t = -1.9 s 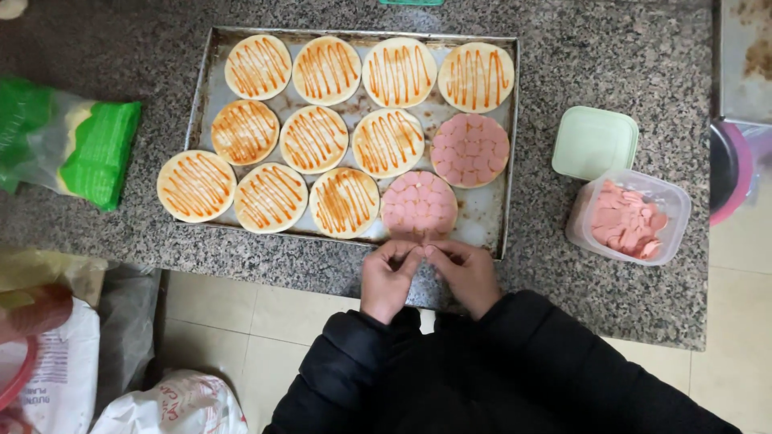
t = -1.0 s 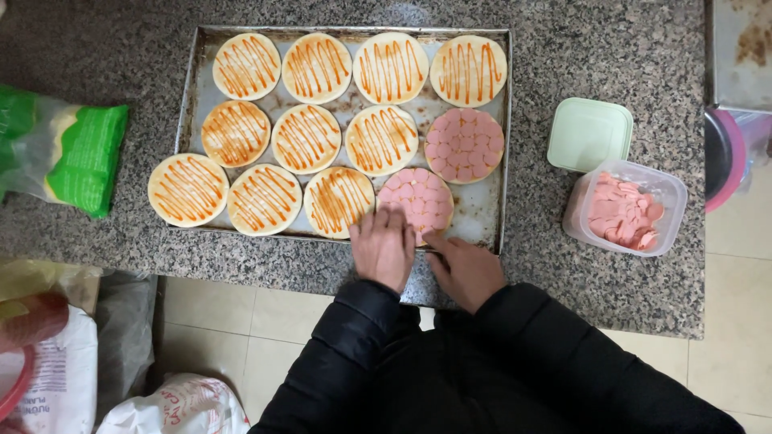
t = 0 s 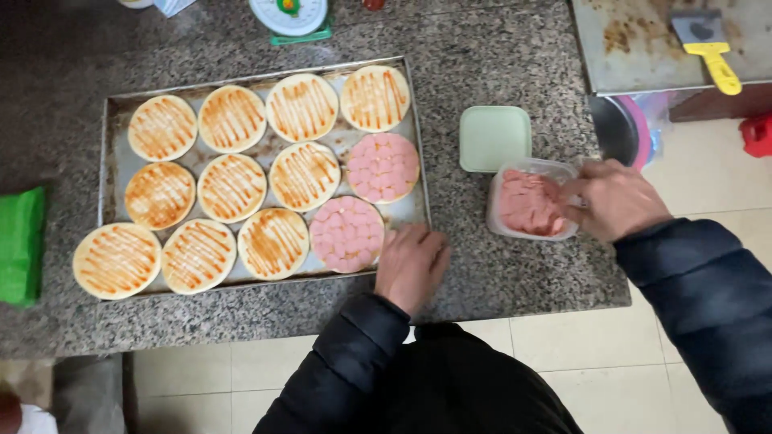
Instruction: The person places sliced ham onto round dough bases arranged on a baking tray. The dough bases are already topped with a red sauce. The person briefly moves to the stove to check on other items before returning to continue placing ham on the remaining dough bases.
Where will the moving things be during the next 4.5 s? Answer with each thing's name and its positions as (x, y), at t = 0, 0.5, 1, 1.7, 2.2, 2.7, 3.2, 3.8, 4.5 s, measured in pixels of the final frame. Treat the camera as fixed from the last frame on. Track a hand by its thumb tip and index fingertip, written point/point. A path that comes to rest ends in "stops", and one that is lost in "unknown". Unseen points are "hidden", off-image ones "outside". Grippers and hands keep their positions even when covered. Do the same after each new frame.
handful of ham slices: hidden hidden hidden hidden hidden (537, 188) (476, 227) (338, 210) (321, 179)
left hand: (450, 249)/(441, 247) (521, 240)/(515, 226) (511, 227)/(503, 219) (510, 231)/(503, 222) (506, 235)/(506, 226) (518, 237)/(512, 233) (479, 231)/(489, 207) (327, 204)/(333, 196) (274, 158)/(277, 159)
right hand: (555, 210)/(556, 195) (538, 221)/(551, 208) (541, 217)/(551, 208) (532, 225)/(528, 207) (522, 220)/(518, 201) (531, 188)/(524, 182) (471, 230)/(466, 227) (348, 208)/(346, 218) (315, 177)/(318, 180)

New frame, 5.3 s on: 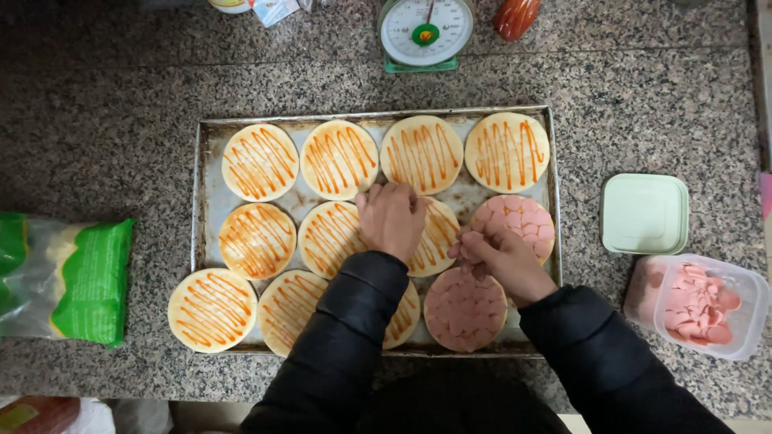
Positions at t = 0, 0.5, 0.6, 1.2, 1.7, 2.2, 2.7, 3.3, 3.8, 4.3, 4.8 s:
left hand: (421, 203)/(411, 207) (421, 202)/(410, 206) (420, 202)/(410, 206) (425, 215)/(424, 212) (450, 228)/(448, 222) (414, 218)/(408, 219) (421, 217)/(410, 220) (421, 218)/(409, 220) (449, 251)/(440, 248) (426, 235)/(418, 235) (420, 229)/(407, 233)
right hand: (465, 236)/(459, 237) (464, 235)/(457, 237) (464, 236)/(457, 238) (470, 230)/(458, 219) (467, 231)/(456, 214) (452, 253)/(444, 236) (461, 240)/(457, 233) (470, 231)/(464, 225) (455, 241)/(450, 228) (468, 237)/(463, 222) (464, 234)/(460, 226)

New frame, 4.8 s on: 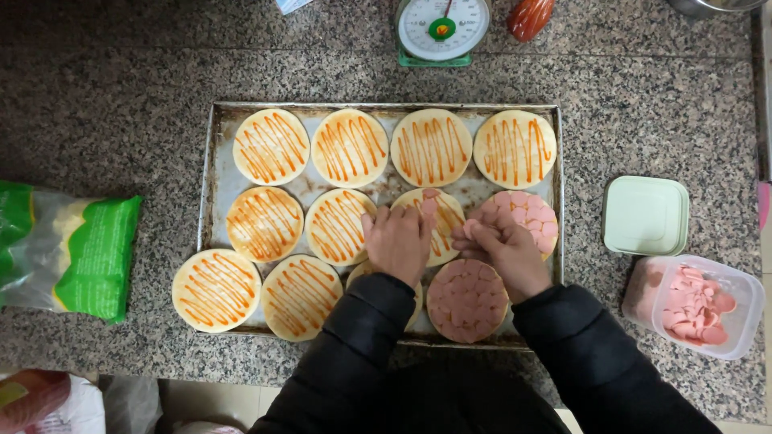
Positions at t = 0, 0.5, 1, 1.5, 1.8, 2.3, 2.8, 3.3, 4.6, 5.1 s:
handful of ham slices: (472, 230) (456, 244) (465, 237) (467, 238) (451, 246) (437, 263) hidden hidden hidden hidden
left hand: (427, 219)/(415, 223) (449, 238)/(441, 236) (429, 238)/(420, 240) (426, 239)/(415, 240) (448, 244)/(442, 240) (436, 272)/(431, 263) (432, 261)/(422, 262) (424, 261)/(414, 265) (664, 357)/(673, 340) (676, 355)/(672, 331)
right hand: (471, 226)/(467, 218) (455, 238)/(452, 228) (472, 232)/(469, 227) (467, 235)/(466, 232) (456, 242)/(455, 236) (441, 267)/(437, 258) (458, 250)/(451, 245) (461, 254)/(453, 250) (703, 328)/(703, 301) (666, 333)/(666, 310)

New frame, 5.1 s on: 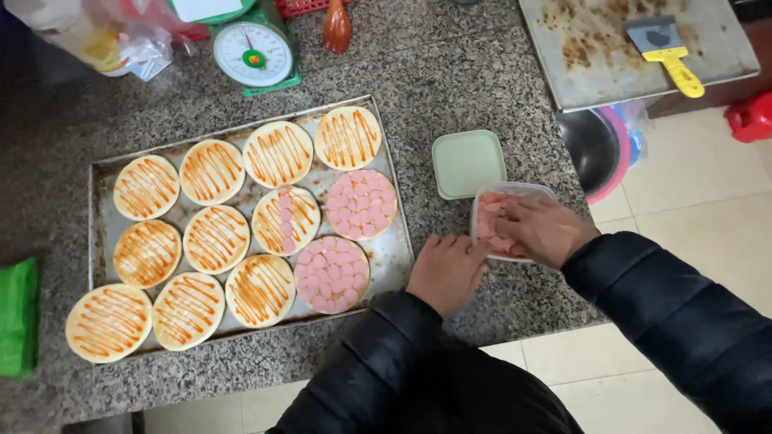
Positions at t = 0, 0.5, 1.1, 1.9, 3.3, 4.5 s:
handful of ham slices: hidden hidden hidden (503, 216) (316, 233) (319, 208)
left hand: (487, 262)/(487, 245) (486, 265)/(483, 249) (481, 265)/(487, 245) (479, 266)/(488, 242) (304, 228)/(303, 228) (269, 191)/(262, 197)
right hand: (507, 253)/(501, 234) (490, 253)/(496, 236) (508, 218)/(513, 210) (503, 213)/(497, 204) (318, 223)/(318, 231) (314, 193)/(311, 202)

